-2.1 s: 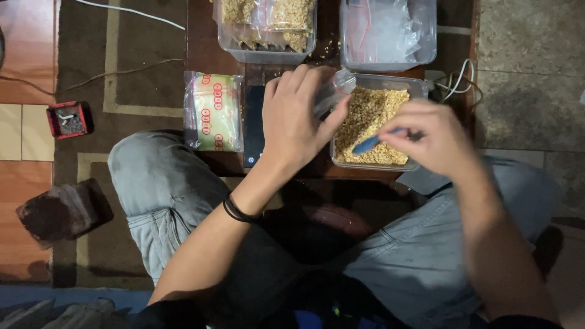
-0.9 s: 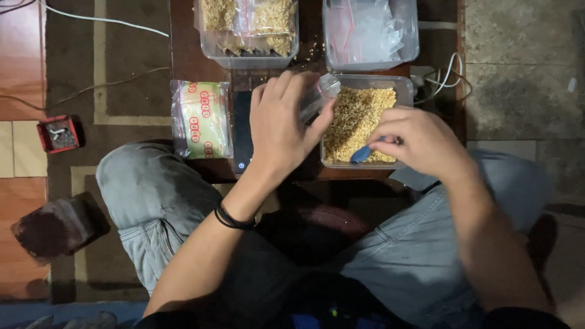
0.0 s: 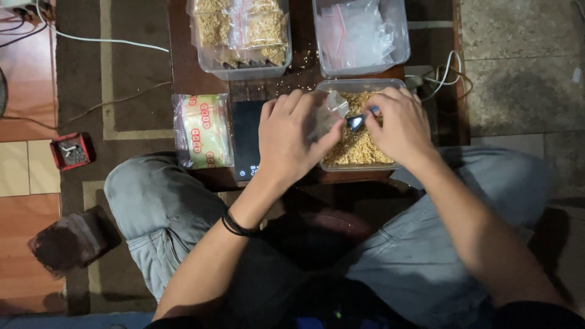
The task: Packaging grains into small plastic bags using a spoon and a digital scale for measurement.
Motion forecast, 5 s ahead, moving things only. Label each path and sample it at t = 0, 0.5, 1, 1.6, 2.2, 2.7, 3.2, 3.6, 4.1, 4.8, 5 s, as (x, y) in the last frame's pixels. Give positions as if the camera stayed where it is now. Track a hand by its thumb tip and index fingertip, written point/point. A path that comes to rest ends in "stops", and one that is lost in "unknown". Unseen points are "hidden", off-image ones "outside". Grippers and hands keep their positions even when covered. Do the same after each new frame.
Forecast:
blue plastic spoon: (365, 117) (405, 94) (388, 104) (377, 119) (391, 100) (389, 116) (397, 107) (382, 107) (379, 110) (393, 98) (383, 104)
small clear plastic bag: (329, 111) (339, 125) (345, 126) stops
left hand: (344, 124)/(324, 101) (352, 138)/(336, 119) (359, 136)/(344, 114) (353, 132)/(343, 112) (354, 143)/(341, 115) (353, 134)/(342, 117) (352, 139)/(343, 114) stops
right hand: (369, 115)/(369, 113) (402, 94)/(402, 96) (387, 100)/(386, 99) (377, 115)/(375, 114) (398, 97)/(394, 96) (393, 110)/(392, 108) (399, 102)/(399, 101) (383, 103)/(381, 99) (384, 107)/(380, 106) (399, 93)/(398, 93) (388, 98)/(386, 97)

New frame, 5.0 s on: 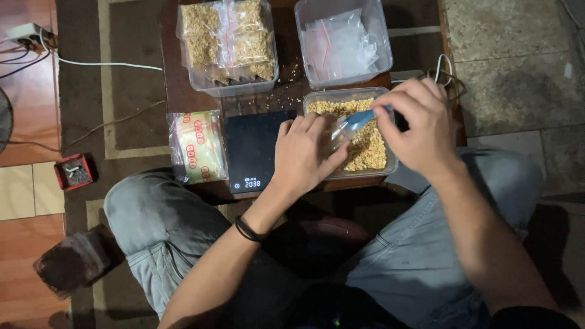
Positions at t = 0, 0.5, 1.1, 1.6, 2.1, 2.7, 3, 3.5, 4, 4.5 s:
blue plastic spoon: (369, 115) (368, 118) (356, 115) (356, 115) (369, 118) (346, 115) (350, 130) (381, 105) (364, 110) (353, 135)
small clear plastic bag: (337, 134) (334, 130) (328, 124) (328, 121) (327, 119) (323, 118) (325, 120) (331, 132) (339, 132) (328, 127)
left hand: (348, 149)/(332, 126) (344, 144)/(332, 124) (335, 133)/(320, 116) (334, 132)/(319, 112) (338, 131)/(320, 116) (331, 128)/(317, 113) (333, 130)/(320, 113) (338, 147)/(326, 126) (352, 144)/(337, 120) (339, 135)/(330, 118)
right hand: (378, 108)/(376, 107) (373, 116)/(378, 109) (362, 48)/(361, 48) (367, 54)/(358, 49) (378, 115)/(383, 109) (354, 112)/(353, 113) (353, 123)/(355, 125) (386, 101)/(388, 103) (378, 99)/(374, 99) (366, 126)/(361, 126)

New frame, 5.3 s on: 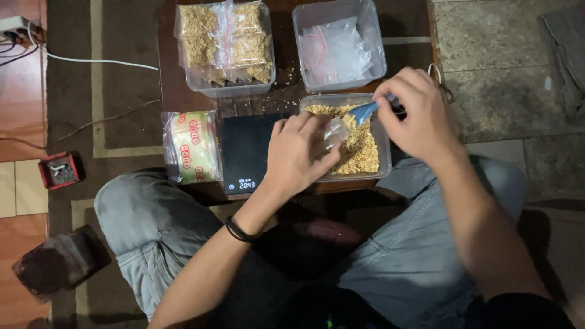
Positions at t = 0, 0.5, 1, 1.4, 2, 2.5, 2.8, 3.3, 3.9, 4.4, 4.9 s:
blue plastic spoon: (372, 108) (360, 115) (363, 118) (358, 114) (356, 132) (372, 120) (380, 103) (372, 117) (365, 125) (369, 107) (369, 119)
left hand: (341, 148)/(329, 122) (335, 135)/(323, 120) (337, 144)/(325, 120) (341, 147)/(330, 122) (336, 137)/(327, 121) (340, 149)/(333, 124) (342, 149)/(334, 124) (338, 138)/(329, 118) (337, 139)/(329, 118) (342, 147)/(332, 123) (335, 135)/(325, 119)
right hand: (379, 100)/(376, 99) (370, 109)/(370, 109) (369, 115)/(369, 114) (372, 106)/(366, 104) (365, 124)/(364, 129) (377, 114)/(376, 113) (385, 98)/(382, 96) (384, 112)/(382, 109) (372, 119)/(368, 119) (376, 101)/(372, 99) (380, 112)/(376, 113)

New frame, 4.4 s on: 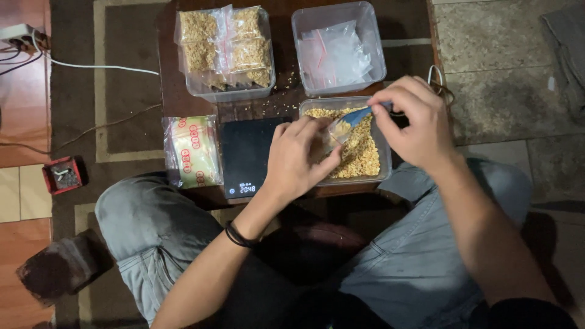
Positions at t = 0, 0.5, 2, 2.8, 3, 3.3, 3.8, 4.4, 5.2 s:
blue plastic spoon: (365, 111) (367, 122) (366, 109) (351, 121) (362, 113) (379, 97) (381, 99) (367, 131) (372, 94)
small clear plastic bag: (334, 135) (323, 131) (326, 125) (316, 126) (319, 127) (323, 134) (322, 131) (324, 133) (327, 138)
left hand: (341, 151)/(331, 127) (334, 139)/(323, 124) (330, 134)/(324, 118) (323, 128)/(315, 117) (328, 133)/(319, 121) (334, 142)/(324, 127) (330, 143)/(323, 121) (333, 140)/(324, 125) (337, 147)/(326, 129)
right hand: (374, 104)/(369, 102) (379, 115)/(375, 116) (378, 106)/(374, 104) (359, 115)/(360, 115) (371, 110)/(369, 107) (393, 92)/(387, 93) (394, 92)/(390, 90) (370, 119)/(371, 121) (389, 84)/(382, 84)

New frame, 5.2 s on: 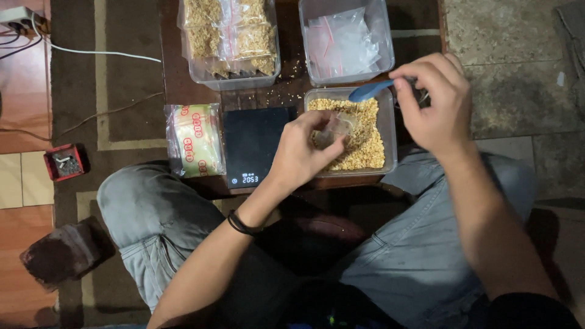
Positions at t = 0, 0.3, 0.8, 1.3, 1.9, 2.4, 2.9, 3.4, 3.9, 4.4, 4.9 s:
blue plastic spoon: (381, 86) (359, 119) (370, 112) (373, 94) (357, 123) (380, 98) (375, 90) (361, 126) (384, 94) (378, 89) (356, 114)
small clear plastic bag: (334, 131) (327, 122) (327, 124) (329, 127) (327, 123) (325, 122) (327, 127) (326, 123) (329, 127) (327, 126) (323, 121)
left hand: (344, 140)/(333, 121) (335, 127)/(328, 113) (336, 130)/(331, 115) (340, 135)/(331, 118) (337, 133)/(329, 119) (336, 133)/(328, 119) (340, 138)/(327, 122) (332, 131)/(328, 121) (339, 138)/(329, 117) (336, 136)/(328, 117) (330, 129)/(325, 113)
right hand: (399, 76)/(392, 76) (372, 115)/(367, 114) (381, 104)/(377, 103) (388, 85)/(382, 84) (368, 120)/(365, 120) (396, 94)/(391, 92) (393, 84)/(388, 80) (368, 116)/(368, 121) (400, 88)/(394, 87) (394, 85)/(390, 81) (365, 111)/(361, 112)

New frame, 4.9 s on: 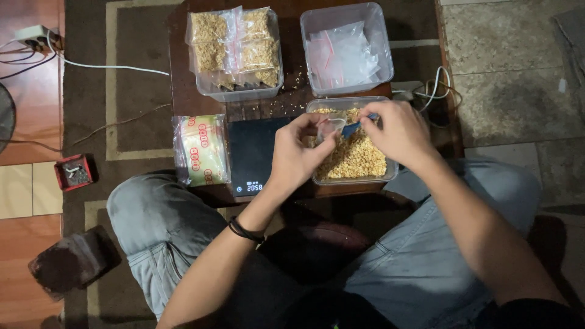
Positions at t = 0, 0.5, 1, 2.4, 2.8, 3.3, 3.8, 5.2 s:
blue plastic spoon: (358, 124) (383, 102) (374, 112) (377, 113) (358, 148) (383, 107) (369, 106) (366, 108)
left hand: (334, 139)/(329, 124) (340, 146)/(330, 127) stops
right hand: (367, 121)/(363, 122) (398, 98)/(389, 96) (388, 109)/(384, 108) (393, 105)/(388, 101) (366, 137)/(363, 142) (401, 99)/(393, 97) (390, 97)/(383, 97) (384, 101)/(378, 100)

